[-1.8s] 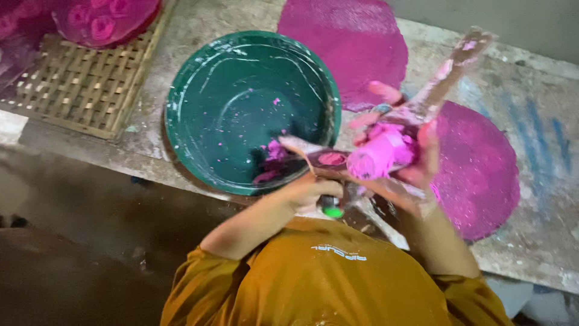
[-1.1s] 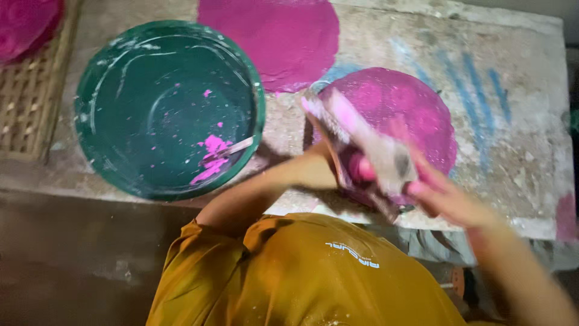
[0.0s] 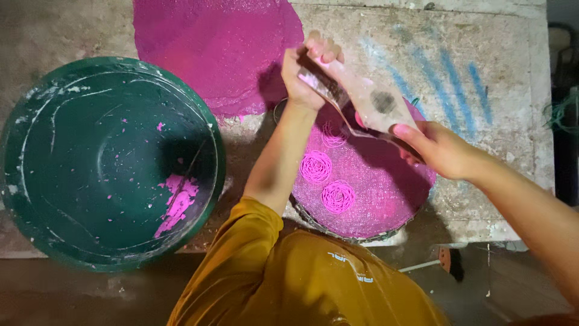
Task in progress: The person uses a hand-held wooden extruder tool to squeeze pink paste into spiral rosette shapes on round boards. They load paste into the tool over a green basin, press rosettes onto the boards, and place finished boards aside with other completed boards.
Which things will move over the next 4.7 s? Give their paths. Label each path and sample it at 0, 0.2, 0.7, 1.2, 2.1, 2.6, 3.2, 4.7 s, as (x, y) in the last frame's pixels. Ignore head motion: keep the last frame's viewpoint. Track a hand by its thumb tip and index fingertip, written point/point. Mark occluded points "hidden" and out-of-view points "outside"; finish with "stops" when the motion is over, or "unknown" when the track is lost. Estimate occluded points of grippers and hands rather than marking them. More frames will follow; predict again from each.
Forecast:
wooden extruder handle with barrel: (348, 124) (342, 130) (352, 120) (376, 142) (365, 178) (377, 176) (406, 185) (394, 235)
wooden extruder handle with pink plunger: (378, 102) (369, 109) (378, 102) (409, 127) (393, 164) (403, 164) (439, 181) (417, 227)
left hand: (299, 45)/(307, 52) (291, 50)/(300, 53) (322, 70)/(339, 82) (333, 128)/(329, 104) (321, 93)/(338, 114) (335, 103)/(362, 120) (364, 171)/(368, 146) (372, 176)/(390, 189)
right hand: (399, 128)/(397, 151) (390, 134)/(391, 162) (401, 128)/(396, 147) (428, 158)/(407, 182) (411, 190)/(411, 211) (422, 193)/(424, 216) (451, 213)/(439, 227) (436, 256)/(433, 267)

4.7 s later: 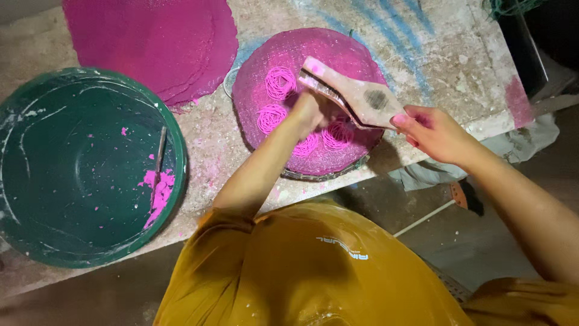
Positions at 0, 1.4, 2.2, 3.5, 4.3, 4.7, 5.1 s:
wooden extruder handle with barrel: (356, 119) (33, 213) (4, 223) (10, 219) (0, 212) outside outside
wooden extruder handle with pink plunger: (373, 101) (160, 251) outside outside outside outside outside
flat wooden spatula: (158, 167) (158, 167) (117, 124) (14, 152) stops
lump of pink paste: (159, 193) (159, 193) (159, 193) (142, 173) (138, 178) (129, 178) (127, 180)
left hand: (321, 75)/(343, 84) (50, 238)/(77, 196) (29, 204)/(1, 198) (21, 191)/outside (8, 188)/outside outside outside
right hand: (396, 119)/(402, 136) (173, 218)/(180, 191) (130, 149)/(138, 150) (131, 171)/(141, 167) (136, 174)/(125, 171) (143, 169)/(128, 181) (148, 161)/(141, 158)

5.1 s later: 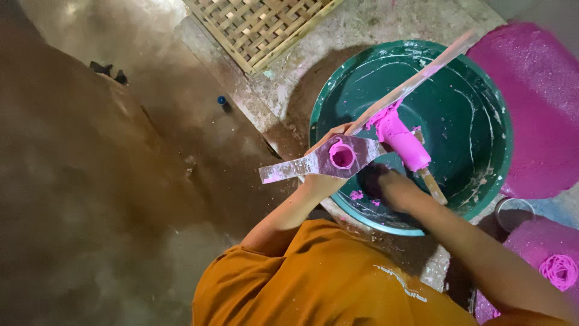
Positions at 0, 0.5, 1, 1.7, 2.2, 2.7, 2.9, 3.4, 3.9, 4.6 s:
wooden extruder handle with barrel: (341, 156) (340, 156) (334, 169) (339, 152) (346, 153) (332, 155) (369, 178) (395, 217) (387, 207) (373, 152)
wooden extruder handle with pink plunger: (385, 107) (384, 107) (378, 118) (368, 99) (382, 106) (362, 102) (419, 129) (464, 212) (464, 197) (419, 109)
flat wooden spatula: (424, 174) (424, 174) (424, 174) (424, 174) (424, 174) (432, 201) (426, 210) (437, 261) (443, 259) (390, 206)
lump of pink paste: (360, 190) (358, 190) (355, 190) (398, 196) (347, 151) (335, 152) (373, 176) (401, 218) (393, 209) (375, 158)
left hand: (365, 153)/(353, 126) (363, 153)/(354, 128) (360, 166)/(351, 142) (356, 154)/(347, 123) (368, 158)/(365, 139) (348, 157)/(340, 122) (383, 186)/(387, 154) (404, 232)/(429, 205) (402, 223)/(423, 195) (383, 163)/(384, 122)
right hand: (379, 192)/(376, 181) (363, 186)/(359, 176) (357, 202)/(350, 195) (409, 198)/(389, 181) (450, 198)/(442, 171) (472, 234)/(457, 224) (447, 251)/(431, 225) (450, 276)/(446, 266) (465, 278)/(463, 267) (412, 235)/(408, 208)

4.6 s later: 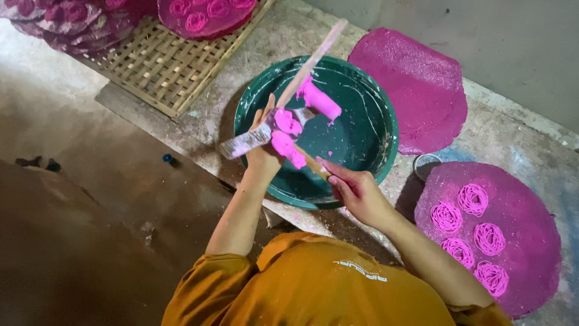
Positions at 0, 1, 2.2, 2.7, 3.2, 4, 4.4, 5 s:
wooden extruder handle with barrel: (282, 124) (308, 160) (297, 148) (267, 114) (250, 109) (463, 295) outside outside
wooden extruder handle with pink plunger: (300, 80) (355, 135) (333, 118) (282, 65) (259, 63) outside outside outside
flat wooden spatula: (308, 160) (330, 162) (316, 155) (303, 154) (311, 157) (325, 164) stops
lump of pink paste: (286, 129) (312, 160) (301, 145) (269, 113) (250, 109) hidden hidden hidden
left hand: (294, 132)/(279, 96) (325, 173)/(327, 144) (303, 149)/(305, 123) (284, 119)/(275, 96) (266, 116)/(262, 103) outside/(488, 313) outside outside
right hand: (335, 180)/(324, 159) (354, 174)/(349, 169) (345, 168)/(342, 161) (328, 166)/(318, 145) (339, 181)/(328, 163) outside outside outside

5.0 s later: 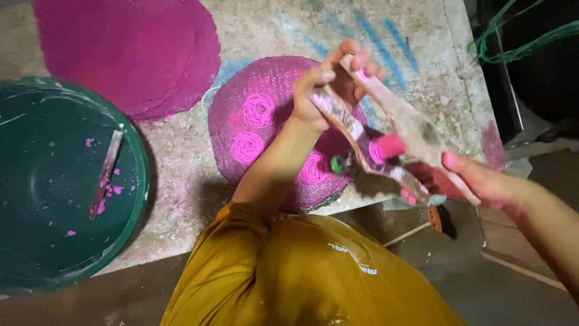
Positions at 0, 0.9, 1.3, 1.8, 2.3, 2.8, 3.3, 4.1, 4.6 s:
wooden extruder handle with barrel: (369, 154) (342, 130) (345, 111) (357, 92) (326, 94) (318, 79) (320, 74) (305, 92) (295, 69)
wooden extruder handle with pink plunger: (416, 132) (373, 112) (374, 99) (389, 84) (347, 67) (338, 57) (341, 53) (320, 64) (303, 42)
left hand: (323, 76)/(354, 51) (293, 40)/(309, 46) (307, 41)/(330, 43) (320, 119)/(319, 89) (263, 26)/(279, 19) (256, 17)/(271, 16) (264, 5)/(293, 4) (207, 14)/(245, 7) (196, 5)/(224, 17)
right hand: (443, 155)/(396, 167) (398, 129)/(391, 160) (400, 120)/(393, 143) (414, 103)/(397, 123) (371, 73)/(369, 109) (361, 64)/(366, 93) (365, 61)/(370, 87) (344, 70)/(341, 101) (315, 49)/(332, 73)

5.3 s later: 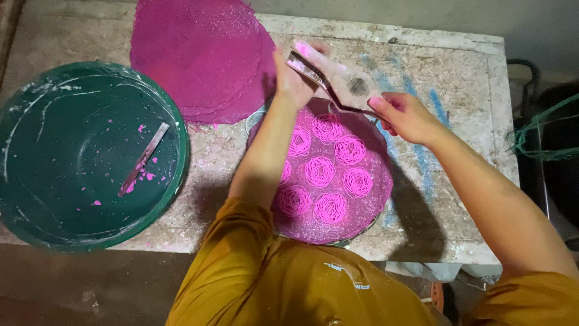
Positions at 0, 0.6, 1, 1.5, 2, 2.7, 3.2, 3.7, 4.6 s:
wooden extruder handle with barrel: (336, 100) (393, 114) (407, 143) (413, 137) (413, 137) (413, 137) (413, 137) (413, 137) hidden
wooden extruder handle with pink plunger: (354, 86) (396, 106) (393, 145) (397, 130) (397, 130) (397, 130) (397, 130) (397, 130) hidden
round pink mesh sheet: (319, 170) (319, 170) (319, 170) (320, 168) (322, 164) (318, 166) (321, 164) (333, 158) (339, 159)
left hand: (281, 38)/(313, 46) (247, 128)/(247, 115) (241, 201)/(246, 188) (256, 176)/(248, 164) (264, 170)/(255, 157) (268, 161)/(257, 150) (270, 157)/(264, 146) (281, 158)/(281, 140) (297, 131)/(290, 128)
right hand: (372, 99)/(377, 120) (402, 127)/(417, 129) (400, 167)/(426, 160) (383, 148)/(390, 148) (389, 152)/(398, 146) (386, 154)/(393, 151) (390, 150)/(395, 146) (399, 145)/(403, 140) (414, 146)/(418, 145)

